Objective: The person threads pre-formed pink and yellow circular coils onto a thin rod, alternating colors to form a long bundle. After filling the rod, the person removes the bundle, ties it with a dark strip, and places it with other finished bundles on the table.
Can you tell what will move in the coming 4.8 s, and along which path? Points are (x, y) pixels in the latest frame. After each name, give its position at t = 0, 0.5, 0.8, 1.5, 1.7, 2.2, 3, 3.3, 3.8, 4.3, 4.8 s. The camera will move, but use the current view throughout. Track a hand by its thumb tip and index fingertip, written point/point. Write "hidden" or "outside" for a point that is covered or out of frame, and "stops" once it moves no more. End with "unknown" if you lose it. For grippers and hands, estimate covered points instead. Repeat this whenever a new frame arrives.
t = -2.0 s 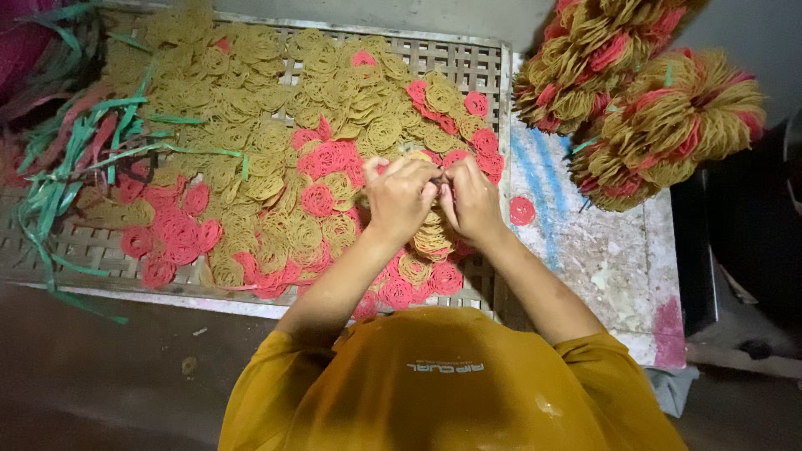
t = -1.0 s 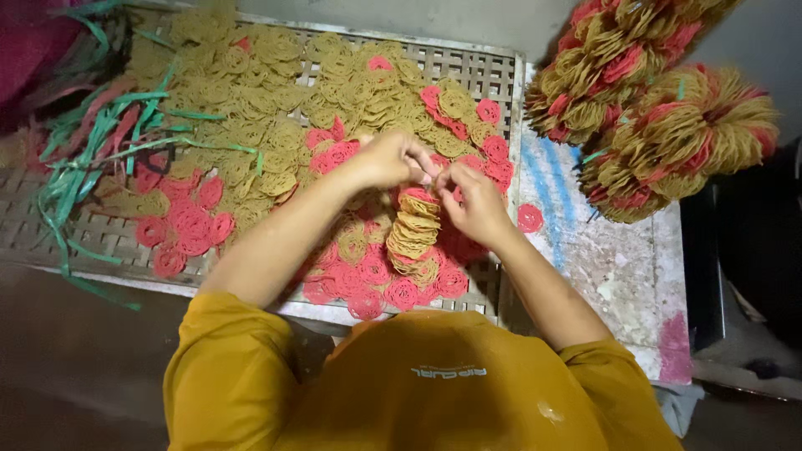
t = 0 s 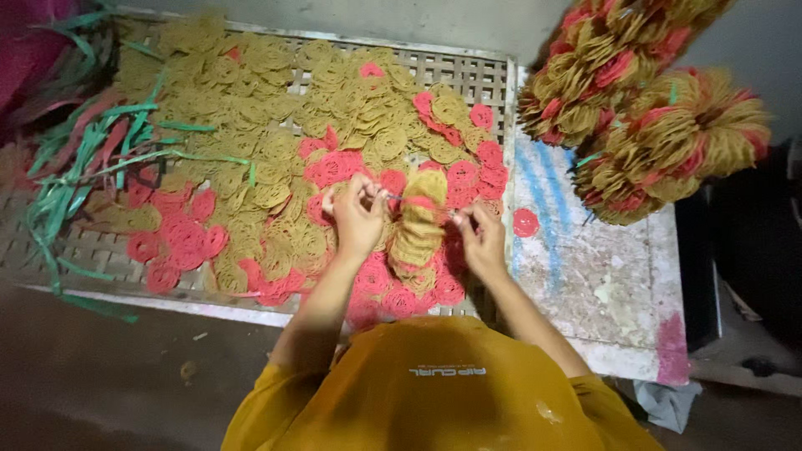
bundle of yellow and pink coils: (419, 225) (421, 218) (428, 235) (544, 224) (682, 178) (767, 82) (708, 91) stops
dark tying strip: (145, 173) (145, 173) (145, 173) (145, 173) (145, 173) (145, 173) (145, 173) (124, 174) (159, 165) (369, 128) (438, 190)
left hand: (386, 190)/(377, 192) (396, 187)/(429, 200) (375, 191)/(427, 196) (524, 201)/(502, 204) (521, 181)/(525, 160) (421, 214)/(422, 204) (193, 171)/(198, 162) (139, 149)/(139, 149) (116, 160)/(123, 164) (360, 137)/(356, 131) (430, 192)/(427, 185)
right hand: (461, 216)/(463, 217) (443, 218)/(447, 207) (453, 231)/(465, 167) (603, 224)/(544, 202) (794, 195)/(724, 149) (692, 84)/(755, 32) (512, 197)/(532, 176) (472, 224)/(474, 209) (467, 207)/(463, 198) (419, 169)/(420, 153) (444, 193)/(448, 192)

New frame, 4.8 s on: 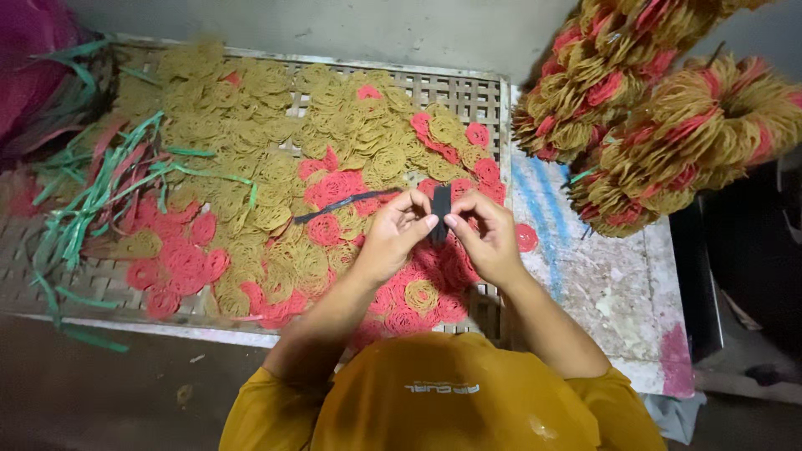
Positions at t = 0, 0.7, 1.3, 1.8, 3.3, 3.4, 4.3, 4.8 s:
dark tying strip: (440, 213) (452, 254) (452, 255) (443, 245) (623, 265) (597, 246) (389, 92) (291, 20)
pile of loose yellow and pink coils: (307, 194) (307, 194) (307, 194) (307, 194) (307, 194) (307, 194) (307, 194) (307, 130)
left hand: (435, 219)/(431, 212) (446, 258)/(440, 251) (458, 269)/(441, 242) (453, 255)/(442, 224) unknown
right hand: (448, 219)/(453, 219) (469, 257)/(477, 252) (461, 274)/(466, 266) (462, 257)/(463, 245) (717, 248)/(721, 242) unknown

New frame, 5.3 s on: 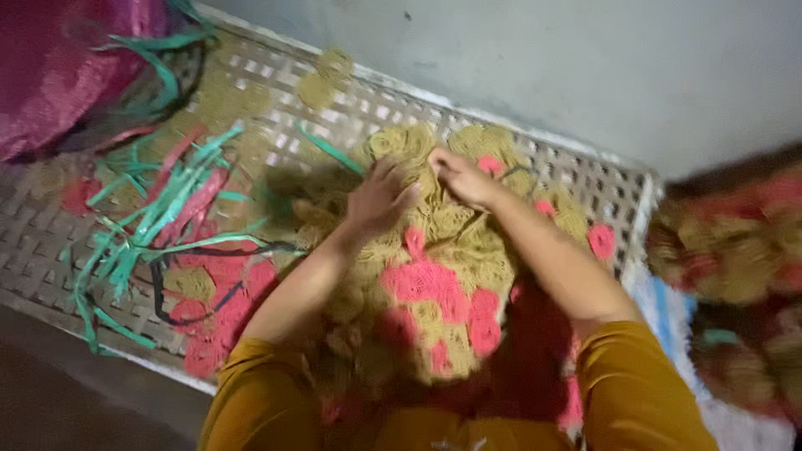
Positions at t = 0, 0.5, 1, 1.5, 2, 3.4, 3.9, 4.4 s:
dark tying strip: (501, 175) (515, 286) (445, 250) (468, 239) (634, 298) hidden hidden outside
pile of loose yellow and pink coils: (426, 257) (441, 319) (389, 300) (450, 308) (498, 316) (480, 312) stops
green plastic strip: (332, 150) (605, 228) stops
left hand: (419, 185)/(410, 161) (374, 359)/(370, 346) (217, 374)/(168, 369) (391, 350)/(378, 310) (570, 442)/(594, 395) (269, 297)/(241, 272) outside (638, 440)/(643, 425)
right hand: (429, 158)/(427, 168) (529, 289)/(527, 280) (291, 230)/(281, 231) (403, 278)/(398, 278) (629, 355)/(624, 350) unknown

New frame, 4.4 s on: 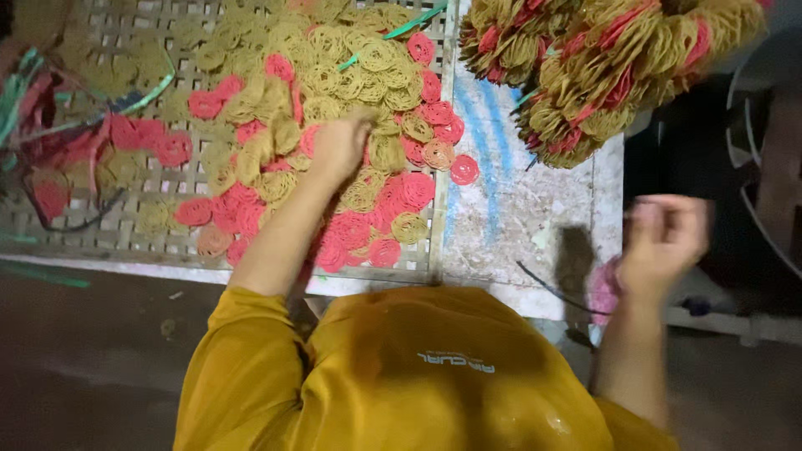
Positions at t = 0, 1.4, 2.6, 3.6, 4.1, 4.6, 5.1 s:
dark tying strip: (558, 291) (567, 260) (481, 197) (489, 196) (492, 206) (484, 205) (473, 194)
yellow circular coil: (366, 120) (466, 187) hidden hidden hidden hidden hidden
yellow circular coil: hidden hidden (391, 158) (474, 197) (482, 214) stops
left hand: (365, 123)/(371, 113) (456, 201)/(475, 180) (416, 177)/(405, 158) (468, 196)/(474, 191) (475, 208)/(485, 201) (483, 207)/(486, 197) (429, 163)/(417, 142)
right hand: (645, 205)/(645, 210) (475, 191)/(483, 174) (480, 199)/(478, 197) (484, 196)/(488, 193) (490, 212)/(496, 196) (492, 213)/(492, 203) (477, 201)/(476, 198)

